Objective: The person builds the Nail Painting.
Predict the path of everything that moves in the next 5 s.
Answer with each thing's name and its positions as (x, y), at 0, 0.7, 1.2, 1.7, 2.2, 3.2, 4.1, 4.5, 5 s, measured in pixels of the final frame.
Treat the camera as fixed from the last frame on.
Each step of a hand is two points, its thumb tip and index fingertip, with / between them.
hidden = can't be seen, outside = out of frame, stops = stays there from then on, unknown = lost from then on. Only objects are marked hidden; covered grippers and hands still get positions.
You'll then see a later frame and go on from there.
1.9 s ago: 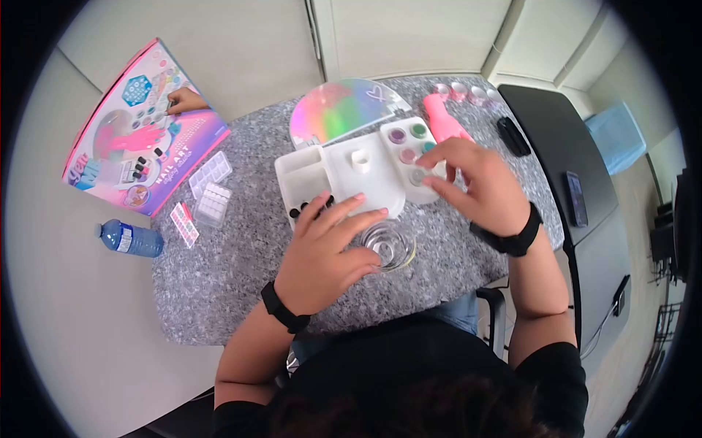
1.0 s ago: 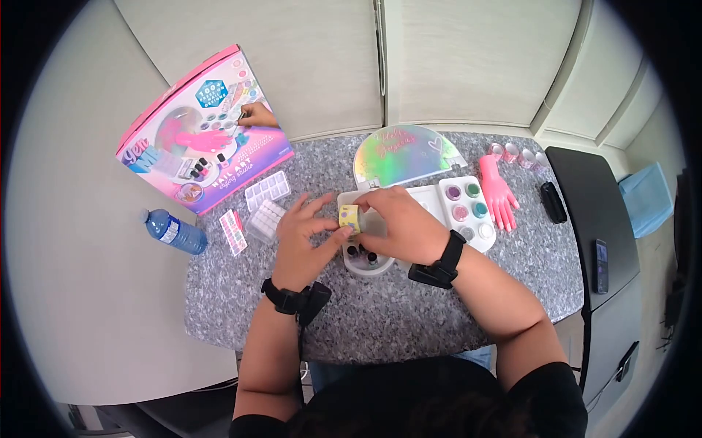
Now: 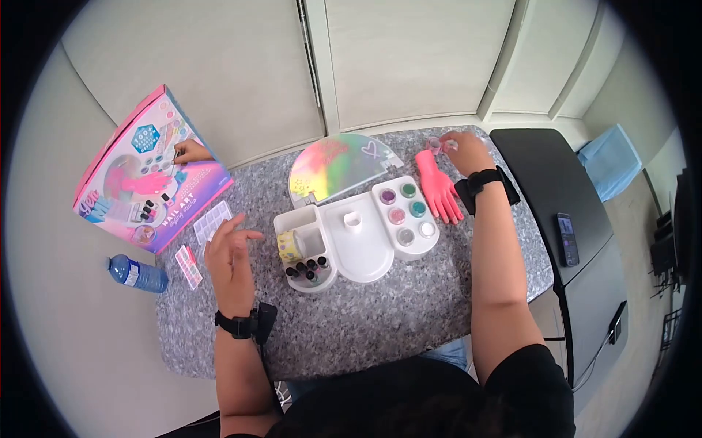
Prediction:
pink foil roll: (434, 145) (372, 230) (366, 315) (361, 322) (362, 322) (360, 301) (369, 311) (373, 316) (368, 312)
pink patterned foil roll: (450, 146) (381, 212) (376, 298) (367, 306) (360, 324) (359, 302) (368, 313) (371, 319) (366, 314)
pale pink foil roll: (467, 147) (467, 147) (467, 147) (467, 147) (467, 147) (469, 146) (409, 296) (386, 300) (365, 305)
left hand: (244, 234)/(254, 233) (278, 277)/(285, 265) (360, 307)/(362, 302) (359, 318)/(360, 307) (348, 333)/(340, 324) (357, 317)/(349, 306) (362, 317)/(357, 302) (365, 330)/(373, 306) (354, 329)/(346, 316)
right hand: (448, 142)/(444, 136) (405, 232)/(392, 225) (391, 315)/(385, 302) (389, 326)/(377, 318) (384, 338)/(373, 330) (480, 146)/(476, 142) (421, 306)/(417, 299) (398, 325)/(389, 317) (391, 328)/(378, 318)

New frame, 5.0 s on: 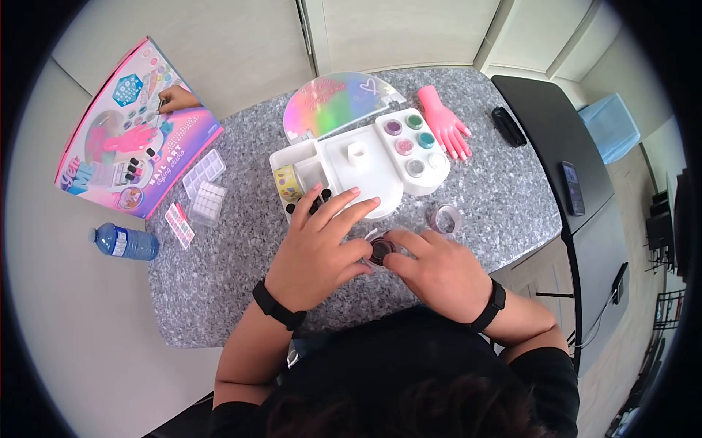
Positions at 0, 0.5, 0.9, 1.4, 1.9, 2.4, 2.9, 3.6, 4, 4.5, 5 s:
pink foil roll: (380, 252) (380, 250) (380, 244) (373, 235) (388, 259) (388, 256) (379, 254) (361, 208) (318, 166) (313, 176) (323, 194)
pink patterned foil roll: (380, 252) (380, 250) (380, 244) (373, 236) (387, 259) (388, 256) (379, 254) (361, 207) (320, 166) (314, 176) (324, 194)
pale pink foil roll: (377, 243) (378, 246) (380, 243) (373, 235) (390, 259) (389, 257) (380, 254) (359, 210) (315, 166) (308, 174) (319, 192)
lilac foil roll: (444, 219) (444, 219) (444, 219) (444, 211) (411, 237) (388, 250) (379, 254) (354, 208) (319, 166) (313, 176) (323, 194)
left hand: (367, 271)/(357, 256) (364, 265)/(357, 253) (361, 257)/(358, 248) (361, 252)/(366, 229) (383, 272)/(384, 247) (363, 258)/(361, 257) (364, 274)/(369, 253) (346, 229)/(331, 211) (221, 162)/(201, 151) (226, 205)/(195, 188) (210, 186)/(188, 169)
right hand: (408, 268)/(392, 257) (405, 265)/(395, 254) (409, 264)/(397, 255) (423, 249)/(424, 228) (429, 261)/(418, 249) (408, 279)/(410, 267) (409, 284)/(401, 263) (364, 226)/(364, 192) (326, 170)/(325, 146) (325, 184)/(314, 161) (331, 206)/(319, 177)

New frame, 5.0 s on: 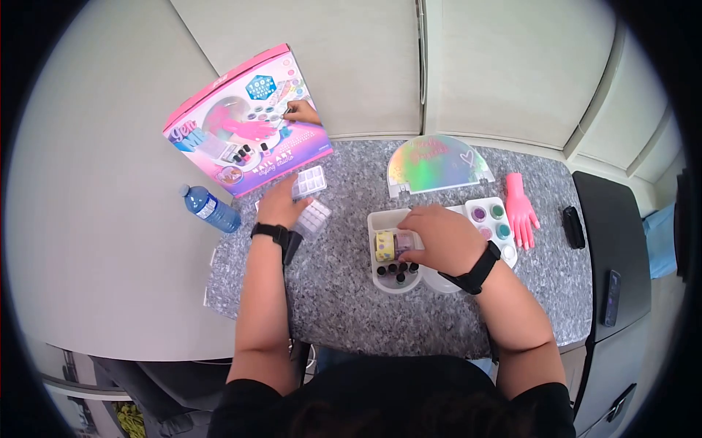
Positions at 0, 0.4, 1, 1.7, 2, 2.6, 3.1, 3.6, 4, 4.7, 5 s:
clear nail tip case: (310, 181) (309, 178) (394, 189) (387, 201) stops
clear case of white nail tips: (314, 217) (314, 217) (314, 217) (314, 199) (333, 200) (387, 214) (385, 220) (363, 247) (388, 218) stops
nail sticker sheet: (266, 216) (266, 216) (266, 216) (266, 216) (266, 216) (266, 216) (266, 216) (266, 216) (266, 216) (266, 213) (240, 218)
left hand: (307, 196)/(291, 173) (307, 193)/(301, 161) (358, 205)/(326, 169) (322, 201)/(289, 172) (332, 199)/(304, 167) (360, 260)/(344, 214) (356, 283)/(344, 234) (362, 271)/(321, 206) (280, 231)/(252, 203) (276, 229)/(255, 191) (246, 223)/(227, 193)
right hand: (407, 254)/(406, 228) (411, 227)/(414, 196) (412, 189)/(417, 175) (400, 198)/(400, 163) (382, 222)/(374, 199) (396, 206)/(401, 193) (400, 214)/(405, 213) (386, 254)/(366, 248) (401, 213)/(399, 198) (405, 215)/(399, 209) (402, 218)/(392, 208)

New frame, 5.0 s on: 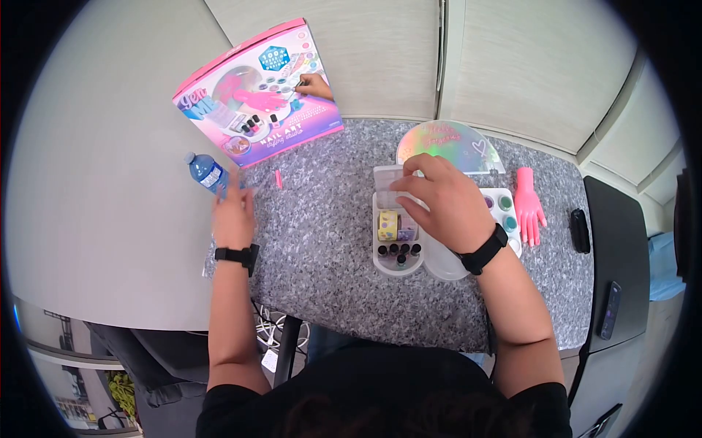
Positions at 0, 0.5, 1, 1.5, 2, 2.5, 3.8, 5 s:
clear nail tip case: (391, 181) (391, 181) (391, 181) (391, 181) (391, 181) (391, 181) (397, 180) (406, 169)
clear case of white nail tips: (391, 197) (391, 197) (391, 197) (391, 197) (391, 197) (391, 197) (395, 196) (404, 183)
nail sticker sheet: (244, 188) (367, 243) (400, 187) (390, 199) (401, 190) (410, 181) stops
small pink nail tool: (279, 178) (279, 178) (279, 178) (286, 182) (363, 179) (416, 194) (415, 202) (423, 190)
pink practice hand: (529, 206) (529, 206) (529, 206) (529, 206) (529, 206) (529, 206) (529, 206) (494, 204)
left hand: (249, 193)/(233, 162) (332, 227)/(327, 194) (274, 180)/(259, 169) (286, 181)/(285, 173) (351, 185)/(349, 148) (379, 186)/(360, 144) (377, 189)/(377, 175) (334, 166)/(352, 166)
right hand: (408, 198)/(399, 186) (394, 220)/(370, 213) (411, 186)/(409, 178) (398, 196)/(402, 193) (395, 194)/(398, 169) (422, 197)/(424, 193) (432, 196)/(439, 182) (493, 240)/(504, 200)

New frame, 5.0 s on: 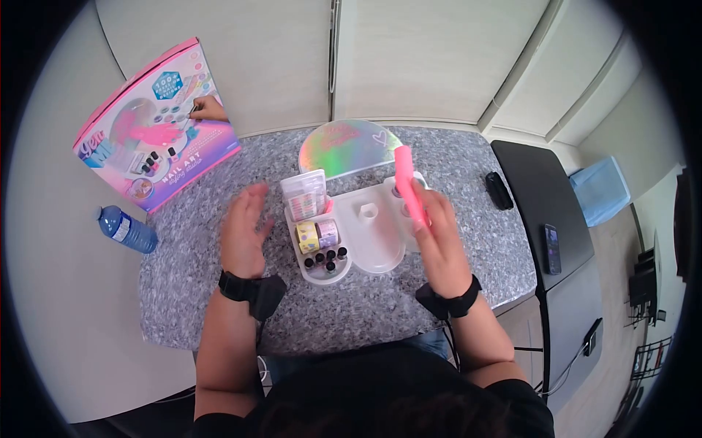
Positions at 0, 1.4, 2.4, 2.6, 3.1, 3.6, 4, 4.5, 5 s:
holographic semicircle backdrop: (350, 148) (350, 148) (357, 147) (350, 148) (362, 133) (369, 139) (368, 148) (371, 156) (372, 151)
left hand: (240, 190)/(257, 185) (247, 156)/(279, 164) (283, 160)/(289, 152) (284, 156)/(286, 153) (293, 161)/(295, 152) (297, 173)/(303, 161) (296, 171)/(302, 166) (297, 175)/(302, 171) (267, 162)/(284, 175)
right hand: (418, 223)/(418, 182) (476, 125)/(436, 127) (436, 138)/(413, 146) (435, 140)/(411, 151) (426, 150)/(414, 146) (433, 159)/(426, 154) (429, 164)/(423, 163) (429, 169)/(425, 168) (445, 169)/(439, 181)

